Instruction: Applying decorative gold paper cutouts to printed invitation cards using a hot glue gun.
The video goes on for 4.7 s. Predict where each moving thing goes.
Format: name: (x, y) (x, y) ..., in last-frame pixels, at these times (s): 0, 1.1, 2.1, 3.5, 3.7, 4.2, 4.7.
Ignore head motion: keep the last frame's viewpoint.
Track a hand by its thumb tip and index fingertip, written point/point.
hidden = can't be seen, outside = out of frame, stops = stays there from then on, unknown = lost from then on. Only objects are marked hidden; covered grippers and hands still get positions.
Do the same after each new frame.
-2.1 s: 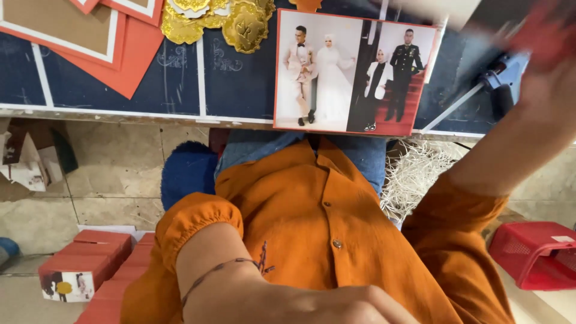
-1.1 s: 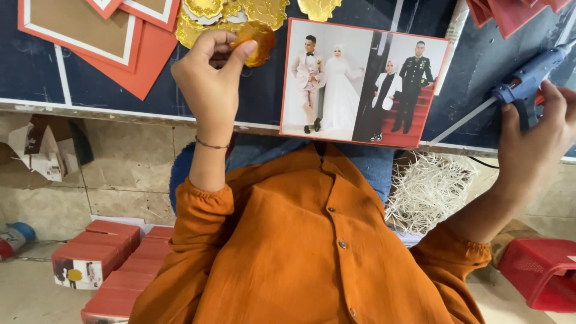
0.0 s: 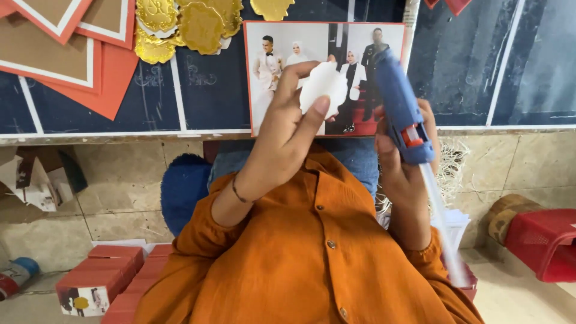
blue hot glue gun: (400, 103) (381, 139) (383, 136) (432, 97) (505, 56) stops
gold paper seal cutout: (324, 90) (307, 78) (312, 80) (311, 76) (312, 74) (317, 72) (340, 67)
left hand: (323, 99)/(340, 101) (301, 92)/(285, 79) (297, 96)/(290, 79) (294, 88)/(291, 78) (290, 81)/(297, 81) (303, 82)/(292, 88) (308, 79)/(300, 70)
right hand: (383, 134)/(389, 113) (370, 153)/(384, 144) (369, 150)/(393, 145) (418, 110)/(437, 117) (495, 85)/(507, 73) (341, 107)/(359, 89) (353, 83)/(355, 82)

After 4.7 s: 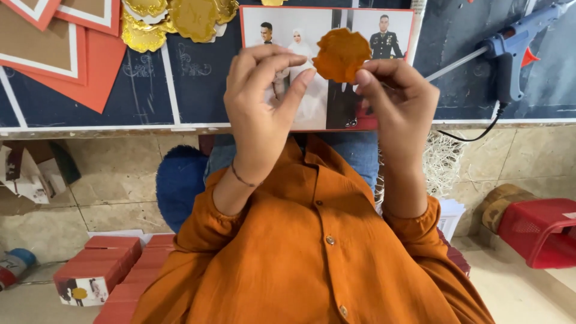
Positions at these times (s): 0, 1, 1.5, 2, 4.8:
gold paper seal cutout: (342, 56) (334, 70) (331, 73) (329, 75) (334, 71)
left hand: (310, 70)/(302, 60) (312, 69)/(303, 78) (310, 73)/(302, 80) (309, 74)/(299, 84) outside
right hand: (358, 74)/(359, 73) (347, 73)/(353, 78) (342, 74)/(354, 84) (343, 76)/(355, 90) (393, 85)/(404, 77)

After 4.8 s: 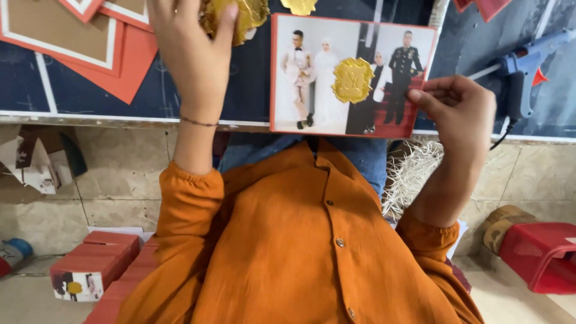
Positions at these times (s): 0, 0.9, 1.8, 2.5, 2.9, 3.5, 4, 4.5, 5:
blue hot glue gun: (527, 65) (527, 65) (527, 65) (527, 65) (530, 59) (445, 139) (421, 140) (426, 145) (421, 139)
gold paper seal cutout: (353, 80) (370, 82) hidden hidden hidden hidden hidden hidden hidden
gold paper seal cutout: (230, 20) (224, 24) (319, 75) (395, 82) (382, 79) (371, 85) (366, 93) (357, 87) (355, 85)
wedding photo invitation card: (352, 76) (371, 78) hidden hidden hidden hidden hidden hidden hidden
left hand: outside (213, 27)/(209, 29) (298, 78)/(292, 71) (397, 107)/(385, 83) (355, 85)/(351, 82) (350, 89)/(347, 86) (347, 95)/(346, 87) (337, 88)/(337, 78) (332, 88)/(331, 78)
right hand: (409, 96)/(421, 88) (431, 89)/(432, 92) (548, 34)/(532, 20) (373, 120)/(386, 84) (506, 84)/(538, 72) (417, 148)/(436, 133) (393, 146)/(427, 151) (398, 150)/(432, 155) (395, 143)/(430, 151)

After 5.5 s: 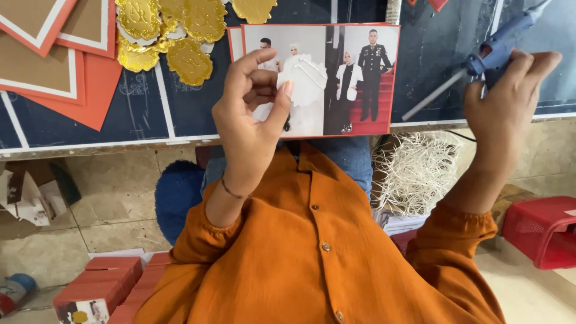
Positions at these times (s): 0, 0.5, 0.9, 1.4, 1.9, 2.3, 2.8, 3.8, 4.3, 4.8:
gold paper seal cutout: (302, 80) (321, 85) (340, 75) (332, 78) (328, 80) (326, 81) (325, 82) (324, 83) hidden hidden
left hand: (288, 84)/(270, 55) (313, 88)/(293, 62) (311, 81)/(305, 74) (316, 82)/(303, 90) (313, 82)/(299, 92) (315, 85)/(300, 97) (314, 86)/(299, 98) (317, 91)/(291, 100) (401, 60)/(385, 20) unknown
right hand: (485, 84)/(509, 61) (310, 109)/(334, 98) (353, 82)/(356, 88) (346, 84)/(352, 76) (341, 84)/(354, 78) (340, 84)/(355, 79) (341, 85)/(356, 84) (347, 86)/(327, 67) (397, 72)/(400, 54) (408, 84)/(413, 71)

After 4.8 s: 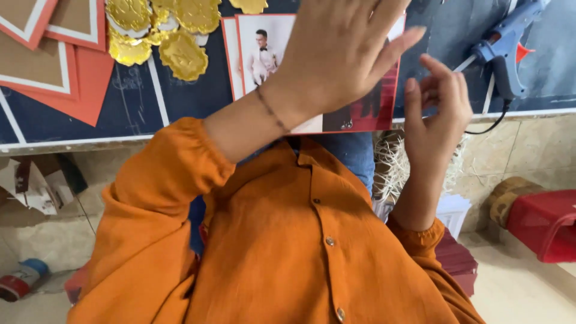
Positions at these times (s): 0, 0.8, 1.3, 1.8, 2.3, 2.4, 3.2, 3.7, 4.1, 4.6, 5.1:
blue hot glue gun: (506, 39) (506, 39) (506, 39) (506, 39) (506, 39) (506, 39) (449, 101) (397, 128) (384, 134) (398, 126) (385, 129)
gold paper seal cutout: (183, 55) (178, 55) (192, 71) (344, 78) (330, 92) (324, 94) (326, 89) (320, 95) (306, 78) (313, 86) (302, 77)
wedding photo invitation card: (320, 75) (361, 72) hidden hidden hidden hidden hidden hidden hidden hidden hidden
right hand: (413, 79)/(419, 65) (440, 75)/(446, 74) outside (333, 94)/(339, 96) (341, 111)/(346, 98) (407, 79)/(398, 71) (428, 119)/(442, 104) (379, 136)/(391, 132) (369, 144)/(388, 146) (379, 136)/(395, 138) (371, 139)/(392, 143)

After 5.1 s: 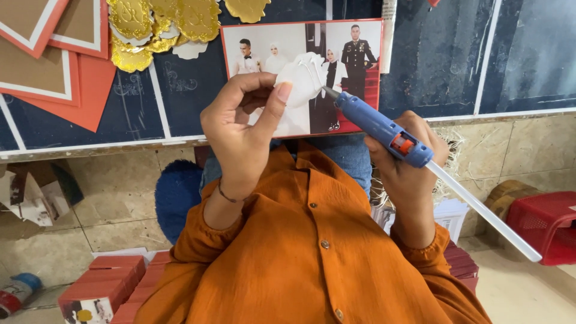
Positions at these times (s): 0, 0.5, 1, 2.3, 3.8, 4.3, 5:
blue hot glue gun: (383, 129) (502, 37) (488, 45) stops
gold paper seal cutout: (301, 79) (297, 75) (318, 84) (313, 80) (308, 81) hidden hidden
left hand: (284, 90)/(277, 81) (282, 86)/(275, 79) (306, 93)/(296, 93) (300, 82)/(285, 90) (299, 87)/(272, 92) unknown
right hand: (369, 138)/(390, 143) (476, 76)/(507, 54) (306, 115)/(328, 100) (327, 81)/(332, 84) (326, 84)/(336, 79) (382, 77)/(378, 61) (369, 92)/(389, 86)

